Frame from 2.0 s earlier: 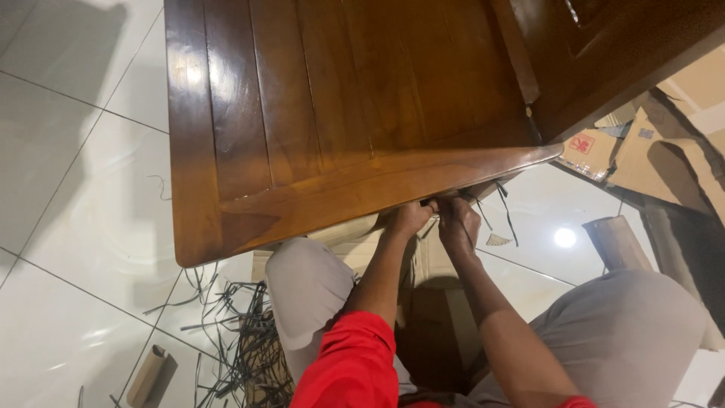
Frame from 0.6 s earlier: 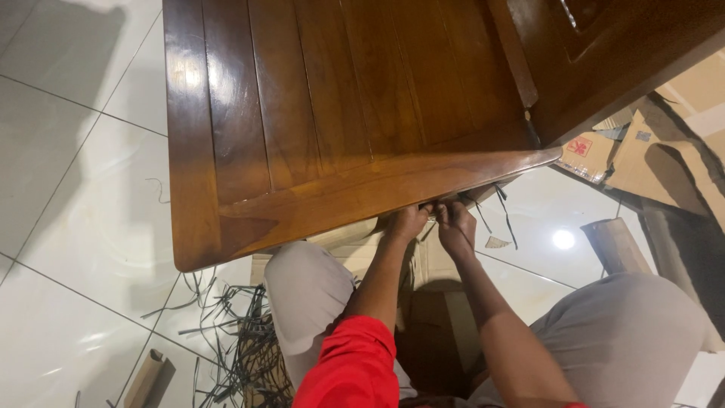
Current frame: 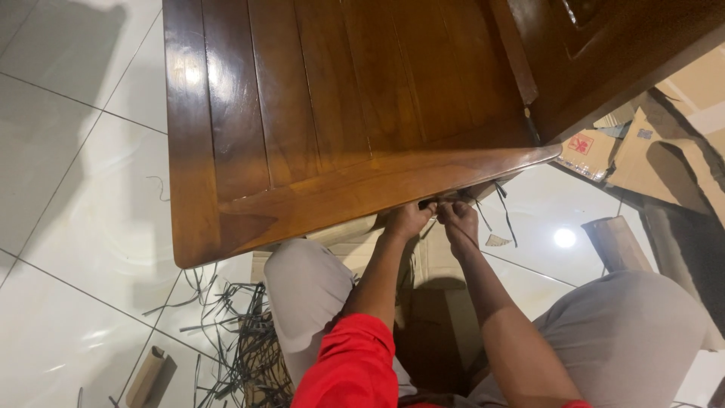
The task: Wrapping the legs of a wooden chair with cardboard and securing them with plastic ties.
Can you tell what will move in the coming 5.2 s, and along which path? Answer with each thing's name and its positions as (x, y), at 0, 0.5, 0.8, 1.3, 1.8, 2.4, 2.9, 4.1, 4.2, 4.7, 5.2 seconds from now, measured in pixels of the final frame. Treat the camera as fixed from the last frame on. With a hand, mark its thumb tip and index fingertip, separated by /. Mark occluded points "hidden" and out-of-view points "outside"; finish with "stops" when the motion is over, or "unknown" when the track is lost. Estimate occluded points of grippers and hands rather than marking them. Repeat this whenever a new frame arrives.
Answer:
short black plastic tie: hidden hidden hidden hidden hidden hidden (401, 260) (422, 255) (415, 250) (371, 272) (324, 294)
left hand: (431, 208)/(423, 205) (436, 203)/(421, 197) (433, 200)/(423, 193) (430, 202)/(421, 194) (423, 206)/(427, 196) (403, 224)/(414, 215) (378, 263)/(385, 258) (419, 263)/(418, 262) (414, 261)/(412, 260) (365, 272)/(371, 271) (287, 309)/(293, 307)
right hand: (439, 201)/(436, 211) (442, 202)/(440, 208) (447, 205)/(444, 214) (444, 215)/(442, 222) (457, 246)/(456, 249) (437, 261)/(439, 255) (404, 290)/(405, 275) (435, 247)/(433, 240) (425, 254)/(423, 248) (376, 273)/(374, 271) (331, 294)/(332, 293)

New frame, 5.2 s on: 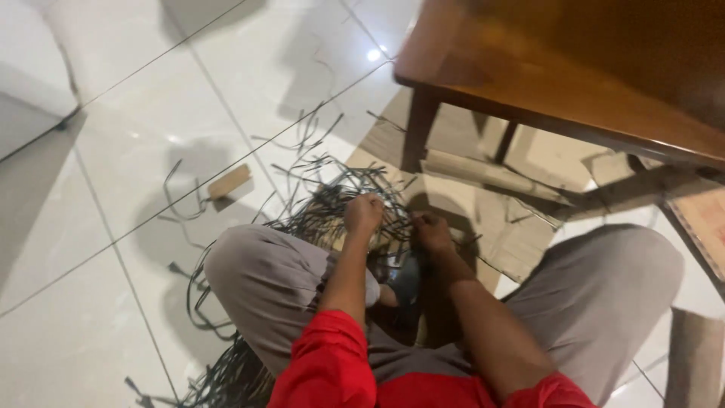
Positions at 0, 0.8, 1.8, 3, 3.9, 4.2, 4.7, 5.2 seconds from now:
black plastic tie: hidden hidden (347, 199) (418, 208) (524, 249) (532, 252) (500, 247) (503, 222)
left hand: (377, 203)/(381, 206) (370, 208)/(371, 203) (348, 202)/(346, 201) (417, 204)/(417, 204) (528, 262)/(524, 263) (531, 261)/(532, 260) (533, 196)/(541, 188) (516, 191)/(525, 178)
right hand: (412, 217)/(411, 220) (393, 233)/(392, 228) (420, 232)/(416, 230) (433, 231)/(434, 228) (528, 274)/(532, 263) (538, 276)/(530, 279) (517, 258)/(512, 261) (508, 233)/(506, 243)

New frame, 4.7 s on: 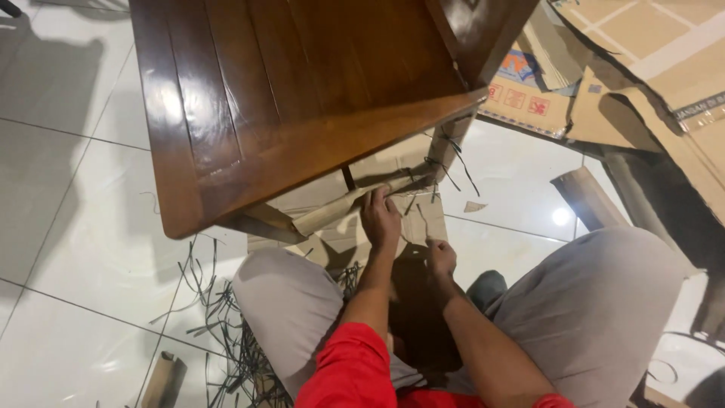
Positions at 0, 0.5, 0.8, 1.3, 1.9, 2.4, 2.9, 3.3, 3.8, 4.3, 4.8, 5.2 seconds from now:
black plastic tie: (412, 240) (402, 217) (387, 213) (379, 204) (384, 203) (379, 204) (379, 201) (376, 195) (371, 195) (368, 196) (375, 191) (382, 191)
left hand: (389, 200)/(390, 190) (381, 198)/(379, 185) (382, 202)/(379, 188) (374, 195)/(375, 194) (379, 185)/(373, 189) (374, 186)/(374, 199) (374, 189)/(374, 199) (377, 191)/(377, 195) (377, 196)/(378, 196) (372, 199)/(376, 194) (375, 195)/(377, 187) (377, 192)/(378, 186)
right hand: (430, 240)/(428, 244) (411, 223)/(416, 231) (388, 198)/(387, 198) (383, 186)/(377, 193) (380, 197)/(380, 203) (383, 210)/(378, 213) (383, 208)/(386, 205) (383, 205)/(381, 199) (377, 211)/(376, 202) (377, 196)/(376, 196) (389, 198)/(389, 195) (386, 194)/(394, 190)

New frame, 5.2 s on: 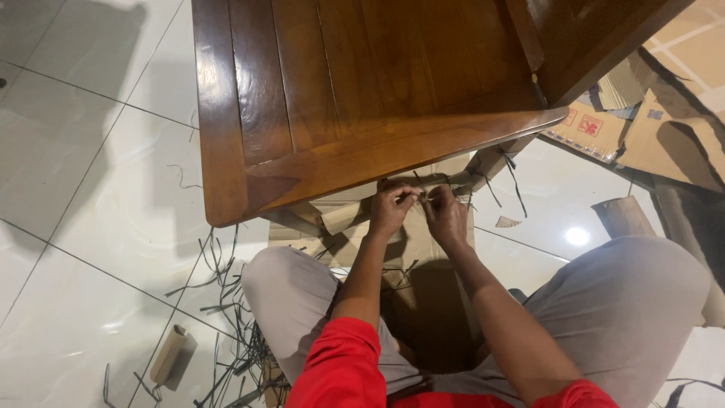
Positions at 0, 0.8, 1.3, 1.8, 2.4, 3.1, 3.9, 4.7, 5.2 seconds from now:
black plastic tie: (418, 196) (419, 196) (407, 200) (409, 203) (407, 209) (407, 199) stops
left hand: (414, 197)/(416, 191) (417, 201)/(418, 194) (403, 189)/(401, 192) (402, 185)/(395, 183) (397, 185)/(394, 183) (402, 186)/(395, 180) (406, 198)/(396, 186) (403, 196)/(402, 208) (404, 197)/(407, 194)
right hand: (421, 200)/(430, 196) (424, 193)/(423, 201) (413, 201)/(414, 205) (417, 217)/(415, 209) (414, 226)/(411, 220) (413, 202)/(413, 210) (417, 204)/(413, 201) (408, 202)/(409, 204) (410, 201)/(410, 200)

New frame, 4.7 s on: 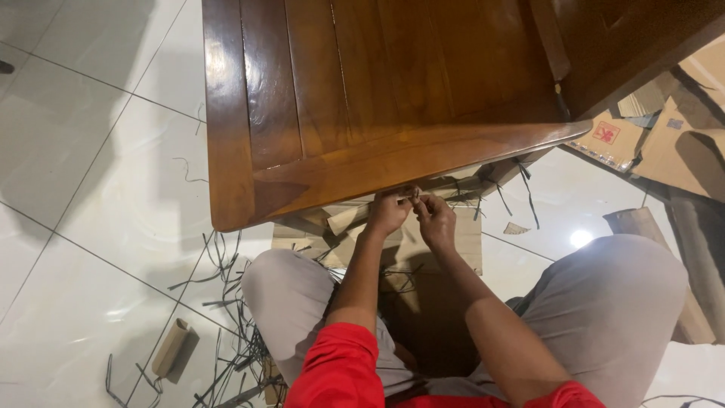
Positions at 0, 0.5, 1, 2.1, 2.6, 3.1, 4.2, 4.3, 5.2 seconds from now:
black plastic tie: (413, 197) (415, 198) (416, 199) (414, 199) (414, 197) (415, 201) (416, 205) (418, 204) (429, 218)
left hand: (411, 195)/(409, 208) (412, 196)/(414, 194) (412, 198)/(413, 195) (413, 200)/(414, 198) (410, 196)/(415, 194) (409, 199)/(415, 194) (409, 194)/(411, 190) (409, 192)/(411, 188) (420, 217)/(423, 209)
right hand: (416, 201)/(417, 204) (417, 200)/(418, 200) (418, 201)/(423, 200) (420, 201)/(420, 195) (422, 202)/(420, 200) (421, 206)/(421, 203) (417, 222)/(417, 223) (418, 226)/(417, 226) (419, 262)/(421, 259)

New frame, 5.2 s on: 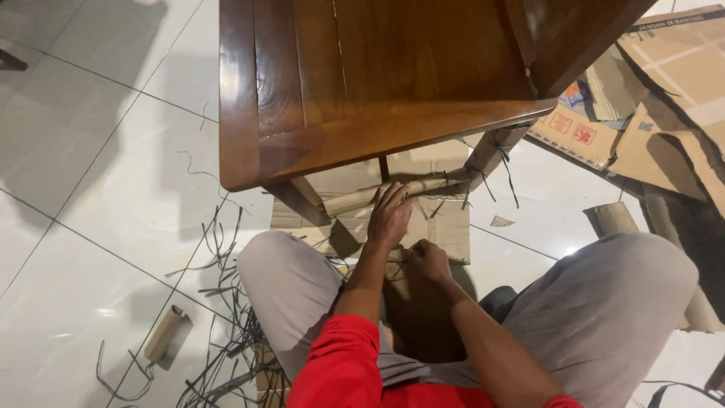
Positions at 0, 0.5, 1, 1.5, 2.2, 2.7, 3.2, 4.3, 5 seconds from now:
black plastic tie: hidden hidden hidden (319, 251) (326, 253) (343, 246) (371, 245) (382, 232) (376, 219)
left hand: (411, 207)/(414, 199) (389, 233)/(392, 236) (356, 263)/(347, 258) (324, 269)/(314, 259) (328, 263)/(323, 259) (338, 236)/(330, 231) (366, 229)/(362, 227) (360, 202)/(361, 212) (367, 204)/(362, 223)
right hand: (410, 253)/(412, 251) (401, 261)/(402, 259) (372, 274)/(371, 271) (376, 278)/(378, 275) (376, 276)/(378, 272) (377, 242)/(377, 246) (382, 247)/(380, 249) (404, 250)/(407, 260) (394, 214)/(398, 223)

